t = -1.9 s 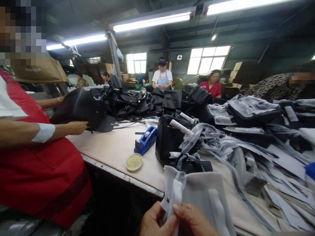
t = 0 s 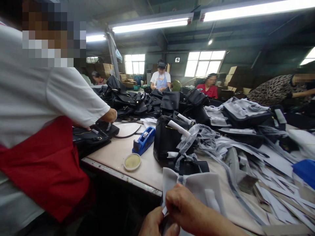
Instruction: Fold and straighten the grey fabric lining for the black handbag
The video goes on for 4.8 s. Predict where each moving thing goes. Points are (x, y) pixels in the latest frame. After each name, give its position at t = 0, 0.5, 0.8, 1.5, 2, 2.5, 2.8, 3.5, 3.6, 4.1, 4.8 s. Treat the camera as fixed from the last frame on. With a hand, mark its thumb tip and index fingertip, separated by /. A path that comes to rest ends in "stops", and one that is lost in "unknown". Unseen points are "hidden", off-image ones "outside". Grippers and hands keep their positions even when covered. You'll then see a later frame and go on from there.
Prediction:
grey fabric bag: (193, 193) (193, 192) (193, 194) (194, 194) (194, 194) (194, 195) (194, 195) (194, 191) (194, 190) (194, 191) (194, 200)
right hand: (174, 213)/(170, 217) (171, 218)/(171, 219) (173, 221)/(173, 222) (172, 232)/(179, 230) (169, 222)/(174, 218) (166, 222)/(175, 224) (171, 223)/(177, 225) (175, 218)/(177, 216) (174, 219)/(177, 215) (173, 218)/(177, 219) (182, 230)/(175, 221)

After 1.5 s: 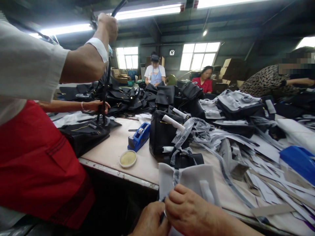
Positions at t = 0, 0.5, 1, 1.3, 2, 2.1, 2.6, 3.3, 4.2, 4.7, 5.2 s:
left hand: (174, 215)/(173, 225) (172, 217)/(174, 222) (171, 215)/(171, 223) (172, 216)/(172, 222) (173, 216)/(173, 214) (173, 217)/(172, 215) (174, 217)/(174, 213) (177, 213)/(170, 232) unknown
right hand: (167, 224)/(173, 221) (164, 215)/(169, 211) (162, 215)/(170, 216) (167, 216)/(172, 217) (170, 210)/(172, 208) (169, 211)/(172, 207) (168, 211)/(172, 211) (176, 221)/(169, 213) unknown

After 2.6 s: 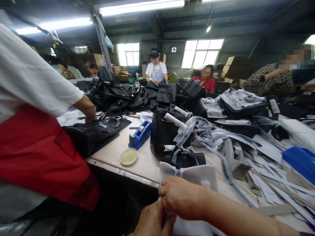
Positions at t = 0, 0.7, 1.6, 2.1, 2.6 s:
grey fabric bag: (190, 182) (190, 191) hidden hidden (192, 187)
left hand: (174, 216)/(174, 212) (178, 213)/(171, 231) unknown
right hand: (168, 210)/(172, 211) (177, 221)/(170, 212) unknown

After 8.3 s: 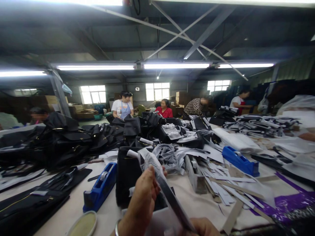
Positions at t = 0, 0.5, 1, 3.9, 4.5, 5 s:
plastic-wrapped strap: (160, 178) (155, 187) (154, 185) (165, 218) (165, 221) (177, 206)
left hand: (157, 169)/(164, 172) (153, 165)/(155, 167) (159, 175)/(161, 179) (162, 217)/(166, 215) (162, 220)/(162, 218) (159, 207)/(161, 209)

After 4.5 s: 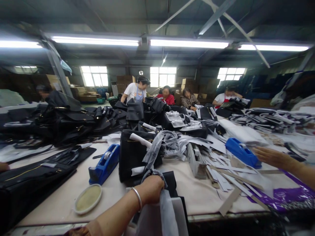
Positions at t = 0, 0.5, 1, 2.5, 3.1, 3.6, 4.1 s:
plastic-wrapped strap: (165, 200) (179, 189) (183, 198) (184, 184) (170, 188) (161, 187) (167, 190)
left hand: (161, 198)/(161, 196) (160, 187)/(162, 189) (182, 204)/(182, 206) unknown
right hand: (267, 147)/(265, 157) (185, 207)/(174, 211) (176, 180)/(167, 180) (183, 188)/(178, 198) (176, 226)/outside unknown

